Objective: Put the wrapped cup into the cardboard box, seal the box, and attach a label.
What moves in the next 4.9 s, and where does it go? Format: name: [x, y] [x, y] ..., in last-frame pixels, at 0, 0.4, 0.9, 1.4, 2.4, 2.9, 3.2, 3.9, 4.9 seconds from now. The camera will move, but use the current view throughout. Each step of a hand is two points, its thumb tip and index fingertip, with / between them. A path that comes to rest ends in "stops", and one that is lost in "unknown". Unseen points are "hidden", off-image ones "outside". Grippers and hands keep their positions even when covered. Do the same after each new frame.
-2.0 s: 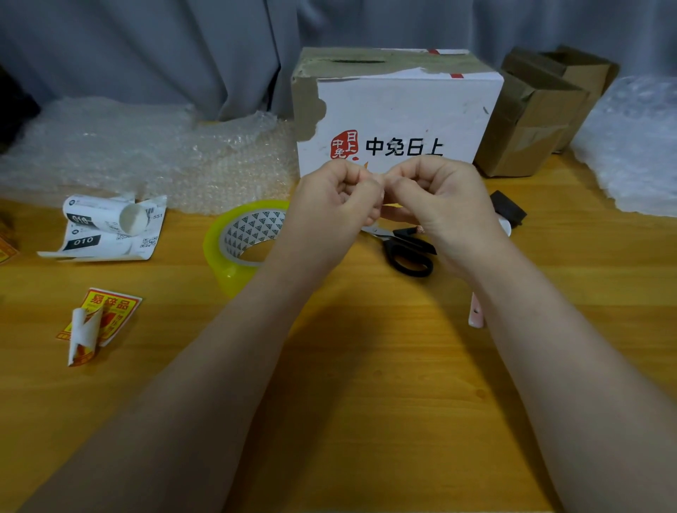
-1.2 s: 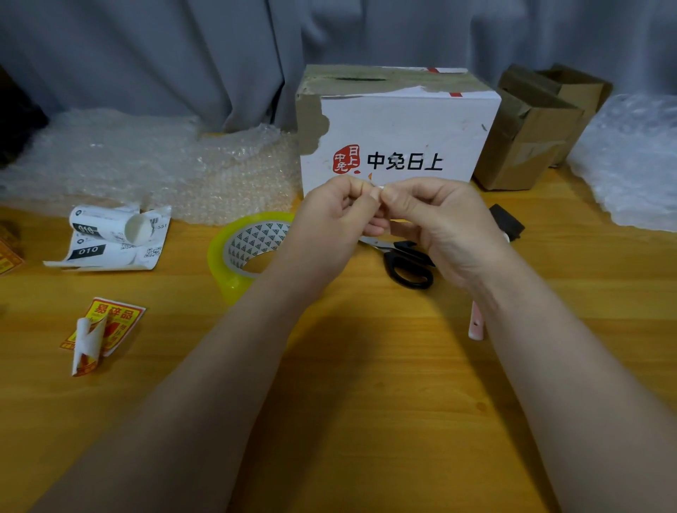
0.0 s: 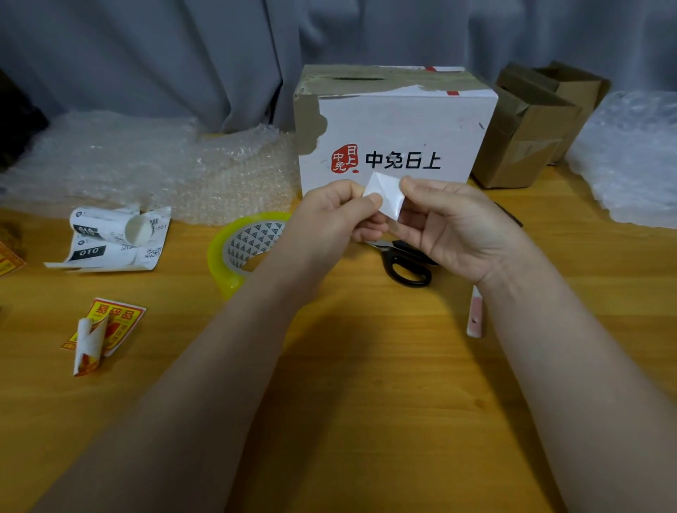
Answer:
yellow and red fragile sticker: [389, 198] [377, 185] [392, 168] [384, 175] [399, 210] [356, 222] [320, 214] [344, 226] [403, 227]
small white sticker backing paper: [376, 190] [364, 178] [382, 166] [371, 168] [373, 207] [333, 187] [290, 192] [195, 199] [185, 254]
left hand: [375, 199]/[380, 216] [364, 187]/[370, 200] [380, 188]/[388, 196] [372, 179]/[379, 195] [369, 213]/[356, 218] [341, 154]/[339, 190] [295, 162]/[290, 189] [195, 189]/[180, 220] [389, 208]/[385, 217]
right hand: [399, 184]/[379, 189] [389, 185]/[367, 194] [390, 184]/[388, 191] [391, 186]/[390, 194] [409, 213]/[409, 213] [343, 186]/[348, 194] [313, 209]/[319, 213] [358, 243]/[331, 201] [439, 203]/[395, 207]

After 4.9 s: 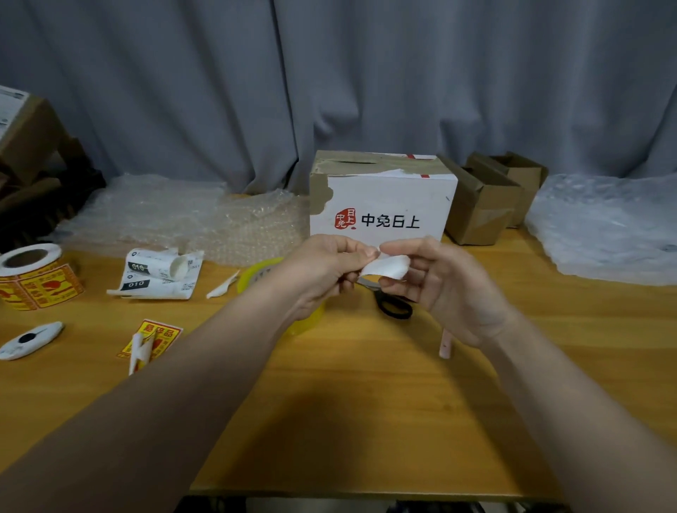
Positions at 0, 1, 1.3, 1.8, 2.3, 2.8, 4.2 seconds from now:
yellow and red fragile sticker: [386, 267] [412, 231] [391, 215] [376, 206] [377, 208] [382, 207] [388, 216]
left hand: [378, 254]/[375, 260] [382, 192]/[376, 179] [385, 220]/[383, 163] [373, 201]/[381, 163] [375, 194]/[374, 170] [382, 222]/[366, 178] [353, 213]/[316, 186]
right hand: [406, 250]/[380, 252] [419, 227]/[421, 230] [389, 200]/[398, 210] [376, 195]/[385, 199] [374, 192]/[393, 204] [386, 201]/[405, 169] [362, 218]/[438, 166]

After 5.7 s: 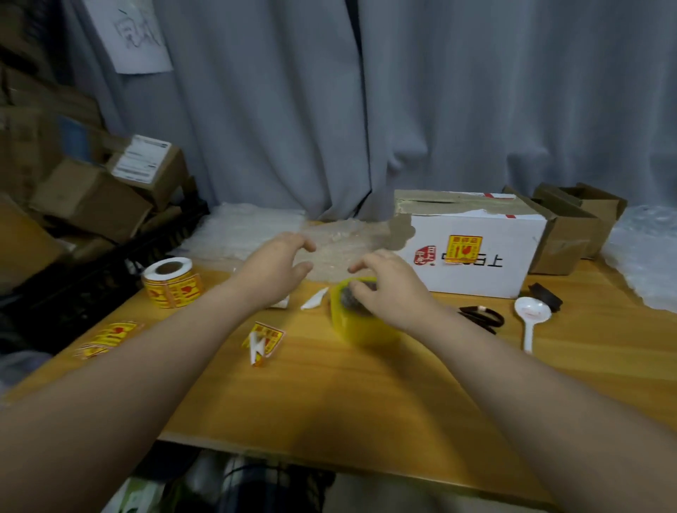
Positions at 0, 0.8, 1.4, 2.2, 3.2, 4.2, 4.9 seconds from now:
white printed shipping label: hidden [295, 231] [415, 267] [443, 289] [417, 266] [420, 282] [407, 280]
left hand: [311, 260]/[313, 244] [318, 245]/[277, 207] [413, 250]/[406, 238] [416, 271]/[420, 276] [413, 257]/[422, 256] [421, 268]/[421, 273] [411, 255]/[412, 265]
right hand: [351, 277]/[348, 269] [309, 231]/[306, 246] [411, 254]/[417, 237] [443, 253]/[453, 229] [434, 259]/[419, 241] [427, 257]/[418, 261] [432, 243]/[410, 246]

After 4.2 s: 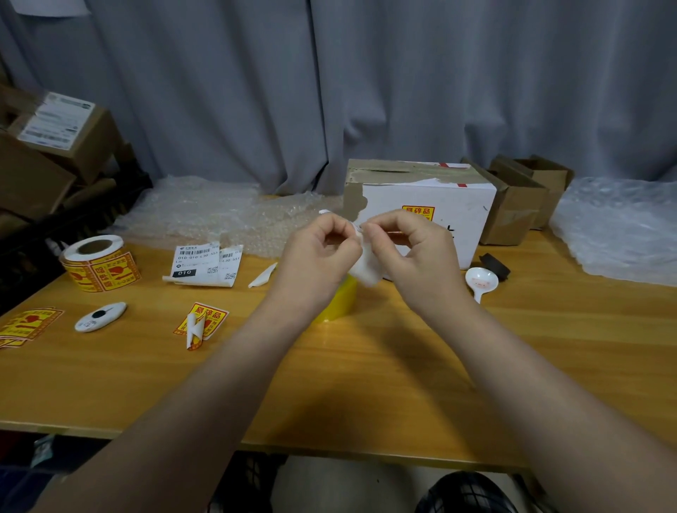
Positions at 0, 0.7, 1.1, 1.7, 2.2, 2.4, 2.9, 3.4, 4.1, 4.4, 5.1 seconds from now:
white printed shipping label: [365, 254] [352, 252] [353, 221] [420, 224] [388, 199] [375, 224] [358, 191] [410, 151] [409, 182] stops
large white label backing paper: hidden hidden [342, 209] [246, 226] [258, 259] stops
left hand: [364, 238]/[362, 243] [354, 225]/[357, 235] [337, 205]/[344, 218] [228, 233]/[231, 232] [242, 242]/[236, 226] [271, 176]/[284, 155] [372, 189]/[379, 192] [418, 108]/[427, 108] [392, 159]/[384, 171] [390, 163]/[383, 168] [390, 166]/[381, 174]
right hand: [370, 226]/[360, 231] [372, 210]/[352, 215] [373, 193]/[360, 201] [444, 220]/[440, 224] [417, 212]/[411, 217] [412, 200]/[409, 220] [346, 219]/[368, 220] [454, 90]/[411, 113] [428, 161]/[437, 151] [427, 164]/[442, 151] [422, 164]/[438, 160]

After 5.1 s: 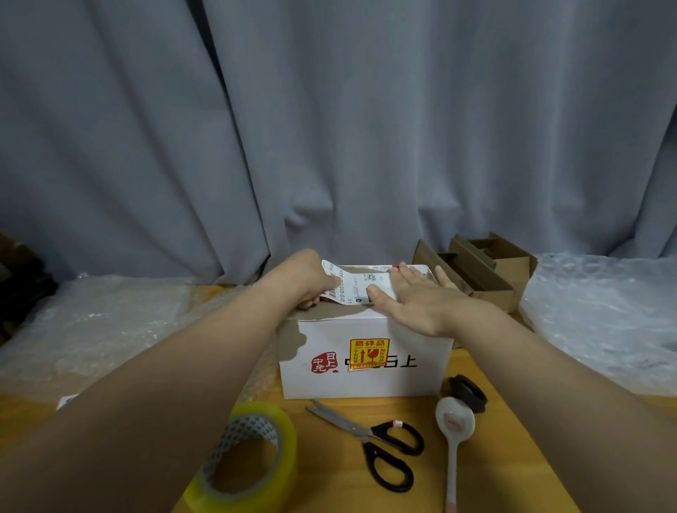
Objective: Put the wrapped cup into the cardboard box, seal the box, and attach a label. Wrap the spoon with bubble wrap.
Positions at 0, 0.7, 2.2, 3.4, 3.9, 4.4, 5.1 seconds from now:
white printed shipping label: [358, 286] [368, 287] [350, 247] stops
white printed cardboard box: [366, 334] [366, 334] [367, 331] [350, 284] stops
clear bubble wrap sheet: [238, 328] [238, 328] [238, 328] [238, 328] [238, 328] [223, 342] [218, 297]
left hand: [335, 280]/[324, 289] [292, 289]/[300, 297] [350, 382]/[333, 306] [266, 335]/[263, 315] [197, 447]/[218, 407] [202, 373]/[207, 367] [146, 298]/[129, 291]
right hand: [369, 286]/[391, 264] [273, 306]/[312, 277] [366, 373]/[396, 304] [305, 337]/[301, 309] [255, 388]/[258, 371] [258, 383]/[258, 364] [282, 268]/[283, 279]

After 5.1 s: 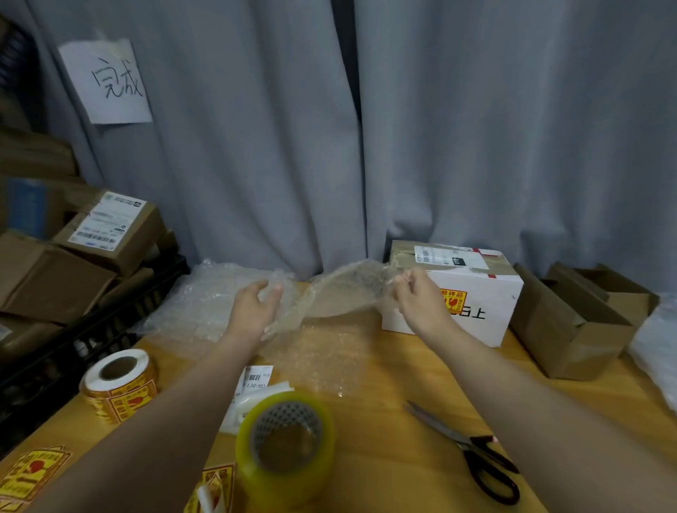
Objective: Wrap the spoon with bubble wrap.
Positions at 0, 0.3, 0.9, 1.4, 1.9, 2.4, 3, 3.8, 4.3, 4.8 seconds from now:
clear bubble wrap sheet: [333, 293] [343, 274] [458, 308] [431, 434] [437, 398] [440, 420] [438, 422] [447, 439] [436, 438] [434, 454]
white spoon with pink handle: [581, 503] [581, 503] [581, 503] [581, 503] [581, 503] [581, 503] outside [493, 482] outside outside
small black lid: [577, 427] [577, 427] [577, 427] [577, 427] [577, 427] [563, 414] [576, 428] [596, 450] stops
left hand: [280, 285]/[262, 278] [284, 286]/[269, 261] [337, 286]/[371, 282] [470, 487]/[458, 436] [486, 455]/[467, 397] [485, 485]/[470, 421] [483, 485]/[465, 419] [440, 405]/[434, 401] [426, 467]/[428, 449] [453, 490]/[463, 469]
right hand: [396, 274]/[396, 285] [414, 225]/[413, 230] [594, 314]/[612, 371] [481, 474]/[477, 449] [487, 398]/[482, 386] [554, 421]/[549, 396] [560, 430]/[543, 418] [486, 414]/[487, 401] [529, 462]/[544, 454] [491, 464]/[495, 447]

